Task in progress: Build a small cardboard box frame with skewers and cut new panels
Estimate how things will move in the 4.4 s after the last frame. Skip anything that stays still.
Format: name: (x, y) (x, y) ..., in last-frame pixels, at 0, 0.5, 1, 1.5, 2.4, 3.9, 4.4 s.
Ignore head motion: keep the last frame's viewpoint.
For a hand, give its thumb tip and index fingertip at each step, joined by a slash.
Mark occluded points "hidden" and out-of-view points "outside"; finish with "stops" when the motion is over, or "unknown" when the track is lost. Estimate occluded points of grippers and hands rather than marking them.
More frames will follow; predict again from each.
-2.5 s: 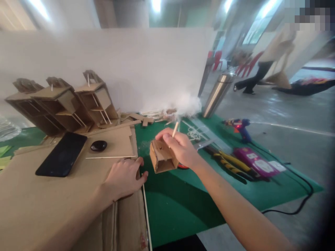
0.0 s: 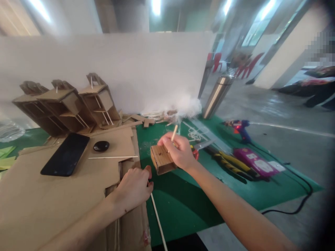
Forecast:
small cardboard box frame: (163, 160) (163, 160) (159, 170) (157, 170) (153, 174) (154, 177) (154, 177)
wooden skewer: (158, 220) (146, 212) (127, 140) (133, 141) (149, 157) (151, 151) hidden
wooden skewer: (174, 135) (174, 134) (167, 140) (165, 143) (159, 148) (159, 148) (157, 153)
left hand: (149, 182)/(150, 179) (146, 173)/(148, 175) (103, 117)/(101, 116) (108, 123)/(109, 121) (139, 147)/(148, 144) (155, 152)/(177, 128) (154, 152)/(175, 133)
right hand: (164, 138)/(161, 147) (164, 137)/(161, 146) (157, 144)/(155, 154) (155, 147)/(153, 156) (150, 153)/(152, 163) (149, 155)/(152, 163) (153, 171)/(151, 152)

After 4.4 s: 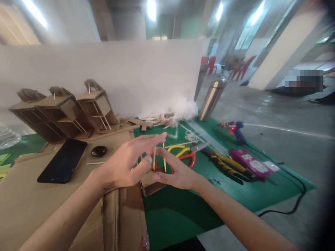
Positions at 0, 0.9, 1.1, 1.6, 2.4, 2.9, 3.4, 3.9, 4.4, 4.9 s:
small cardboard box frame: (152, 181) (156, 173) (156, 172) (153, 175) (153, 176) (152, 176) (150, 173) (150, 173) (152, 172) (152, 169)
wooden skewer: (154, 158) (155, 156) (154, 155) hidden hidden hidden hidden hidden (150, 148) hidden
left hand: (150, 157)/(170, 138) (153, 164)/(164, 137) (151, 165)/(164, 138) (154, 149)/(160, 154) (153, 157)/(158, 158) (152, 158)/(155, 161) (148, 154)/(155, 160) (150, 151)/(157, 153) (148, 152)/(155, 128) (147, 151)/(147, 148)
right hand: (151, 176)/(148, 157) (154, 180)/(151, 149) (153, 179)/(149, 151) (152, 179)/(144, 156) (152, 182)/(146, 157) (164, 174)/(156, 150) (162, 180)/(154, 161) (159, 168)/(157, 167) (160, 169)/(162, 171) (161, 166)/(160, 167)

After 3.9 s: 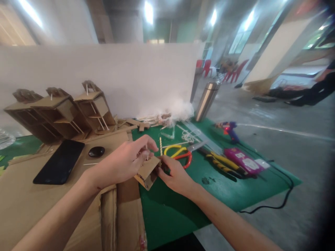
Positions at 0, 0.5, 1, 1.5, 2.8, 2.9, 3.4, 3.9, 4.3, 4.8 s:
small cardboard box frame: (148, 172) (150, 172) (150, 169) (150, 164) (147, 166) (147, 166) (151, 178) stops
wooden skewer: hidden hidden hidden hidden (140, 166) (140, 166) (144, 167) (149, 163) (148, 165) (146, 165)
wooden skewer: hidden (148, 147) hidden hidden (148, 161) (148, 161) (151, 163) (156, 163) (154, 165) (153, 159)
left hand: (147, 150)/(155, 151) (145, 151)/(152, 128) (145, 150)/(144, 147) (151, 152)/(149, 141) (146, 142)/(152, 128) (146, 143)/(153, 128) (151, 149)/(158, 126) (151, 146)/(160, 129) (152, 143)/(159, 134) (152, 144)/(162, 136)
right hand: (157, 167)/(154, 166) (158, 168)/(159, 170) (159, 165)/(157, 166) (158, 161)/(160, 165) (143, 144)/(143, 145) (143, 144)/(144, 145) (144, 144)/(146, 148) (143, 157)/(149, 148) (140, 161)/(142, 167) (141, 155)/(144, 167)

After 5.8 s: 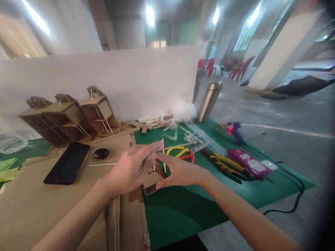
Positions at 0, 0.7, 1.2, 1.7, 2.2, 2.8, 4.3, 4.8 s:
small cardboard box frame: (153, 181) (154, 171) (154, 170) (154, 168) stops
wooden skewer: (154, 165) hidden hidden hidden hidden (152, 152) stops
left hand: (152, 157)/(164, 143) (151, 163)/(161, 141) (150, 163)/(162, 144) (148, 161)/(161, 142) (147, 158)/(160, 140) (147, 159)/(160, 139) (147, 163)/(159, 141) (149, 162)/(161, 141)
right hand: (156, 192)/(146, 159) (152, 176)/(146, 142) (152, 174)/(147, 133) (164, 165)/(156, 133) (163, 173)/(148, 142) (163, 174)/(148, 144) (164, 176)/(151, 146) (164, 176)/(150, 148)

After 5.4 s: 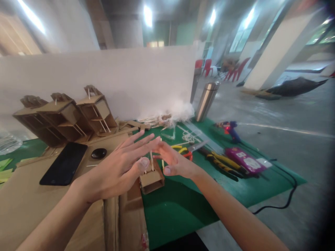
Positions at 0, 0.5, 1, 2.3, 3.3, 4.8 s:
small cardboard box frame: (152, 178) (151, 178) (150, 174) (151, 170) (151, 176) (152, 180)
right hand: (164, 173)/(150, 143) (154, 185)/(145, 154) (152, 180)/(144, 148) (153, 176)/(147, 139) (154, 187)/(146, 152) (152, 164)/(151, 168)

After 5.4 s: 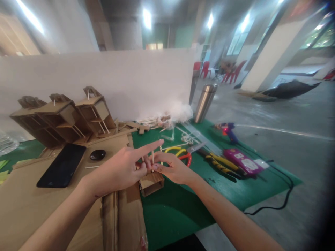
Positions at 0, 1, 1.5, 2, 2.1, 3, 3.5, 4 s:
small cardboard box frame: (152, 182) (150, 181) (151, 166) (149, 164) (147, 173) (148, 162) (150, 174) (150, 174)
left hand: (143, 164)/(165, 142) (144, 164)/(161, 139) (156, 171)/(162, 141) (160, 183)/(161, 142) (160, 182)/(162, 142) (158, 178)/(160, 142) (159, 179)/(162, 142) unknown
right hand: (152, 166)/(150, 170) (152, 184)/(147, 158) (150, 178)/(148, 144) (150, 176)/(149, 133) (155, 174)/(151, 133) (149, 173)/(150, 128) (159, 187)/(149, 143) (156, 189)/(147, 159)

